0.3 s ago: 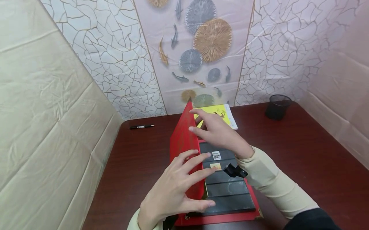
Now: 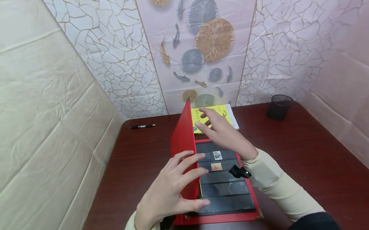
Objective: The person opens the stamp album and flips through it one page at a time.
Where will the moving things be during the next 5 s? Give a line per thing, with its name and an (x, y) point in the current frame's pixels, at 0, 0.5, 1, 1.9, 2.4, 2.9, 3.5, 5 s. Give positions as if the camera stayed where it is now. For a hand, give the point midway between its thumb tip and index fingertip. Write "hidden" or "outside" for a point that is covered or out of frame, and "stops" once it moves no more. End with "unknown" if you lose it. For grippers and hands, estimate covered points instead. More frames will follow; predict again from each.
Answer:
red stamp album binder: (205, 172) (204, 175) (201, 177) (191, 177) (186, 177) (183, 177) (181, 177) hidden
black album page with white and orange stamps: (223, 179) (223, 179) (223, 179) (223, 179) (223, 179) (223, 179) (223, 179) (219, 166)
left hand: (212, 185) (200, 183) (185, 180) (144, 180) (130, 178) (114, 179) (107, 188) unknown
right hand: (200, 119) (213, 129) (219, 142) (226, 153) (227, 153) (229, 152) stops

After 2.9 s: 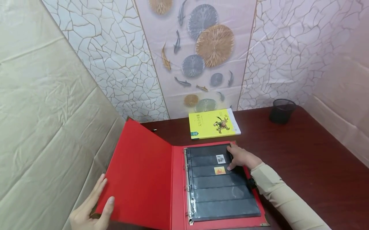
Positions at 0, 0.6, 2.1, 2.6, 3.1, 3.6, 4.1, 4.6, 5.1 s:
black album page with white and orange stamps: (221, 181) (221, 181) (222, 181) (222, 181) (221, 181) (221, 180) (221, 178) (220, 175) (217, 171)
left hand: (114, 185) (108, 194) unknown
right hand: (231, 157) (231, 157) (232, 158) (231, 157) (230, 155) (238, 157) (243, 163) (243, 161) (237, 153)

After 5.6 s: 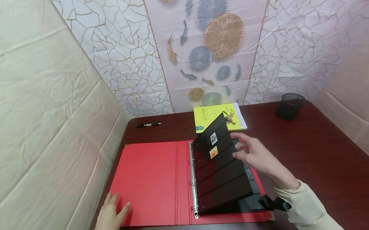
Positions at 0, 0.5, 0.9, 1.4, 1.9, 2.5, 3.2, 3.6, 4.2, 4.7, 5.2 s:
black album page with white and orange stamps: (220, 165) (216, 162) (211, 161) (206, 163) (199, 166) (191, 167) (185, 165) (180, 164) (173, 166) (167, 170) (164, 174)
left hand: (129, 197) (138, 186) (152, 176) (167, 160) (184, 153) (191, 156) (190, 161) (181, 164) (170, 167) (159, 170) (152, 175)
right hand: (233, 143) (226, 138) (217, 137) (204, 136) (194, 137) (186, 141) (192, 141) (205, 140) (226, 139) (231, 146) (235, 150)

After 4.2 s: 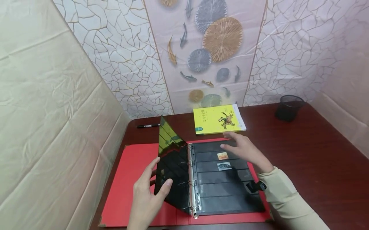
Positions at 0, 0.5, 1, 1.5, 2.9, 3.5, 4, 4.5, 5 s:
black album page with white and orange stamps: (173, 166) (167, 170) (164, 173) (163, 176) (165, 181) stops
black album page with orange and blue-gray stamps: (226, 177) (226, 177) (226, 177) (226, 177) (224, 173) (220, 170) (219, 168) (214, 165) (209, 163)
left hand: (170, 166) (159, 170) (151, 175) (148, 179) (151, 197) stops
right hand: (225, 140) (230, 146) (234, 150) (235, 152) (235, 154) (235, 151) (234, 147) (243, 153) (245, 155)

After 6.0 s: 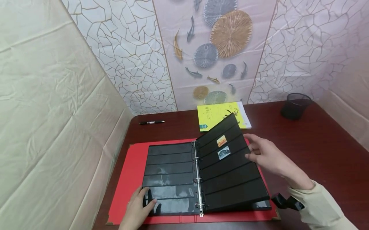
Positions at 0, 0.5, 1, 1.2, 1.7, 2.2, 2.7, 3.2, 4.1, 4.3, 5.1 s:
black album page with orange and blue-gray stamps: (229, 165) (227, 163) (223, 160) (221, 160) (216, 159) (210, 163) (201, 164) (194, 162) (181, 164) (178, 164) (171, 169)
left hand: (158, 193) (156, 189) (159, 182) (160, 179) (166, 171) (176, 159) (189, 152) (195, 153) (174, 157) (167, 158) (153, 164)
right hand: (247, 145) (241, 140) (233, 136) (229, 135) (219, 134) (207, 132) (195, 134) (189, 139) (210, 140) (217, 142) (234, 149)

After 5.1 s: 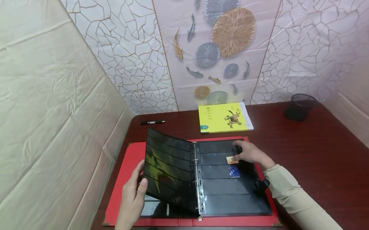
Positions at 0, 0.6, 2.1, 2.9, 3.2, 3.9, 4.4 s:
black album page with orange and blue-gray stamps: (169, 171) (166, 174) (167, 178) stops
left hand: (150, 167) (144, 172) (150, 195) (156, 197) stops

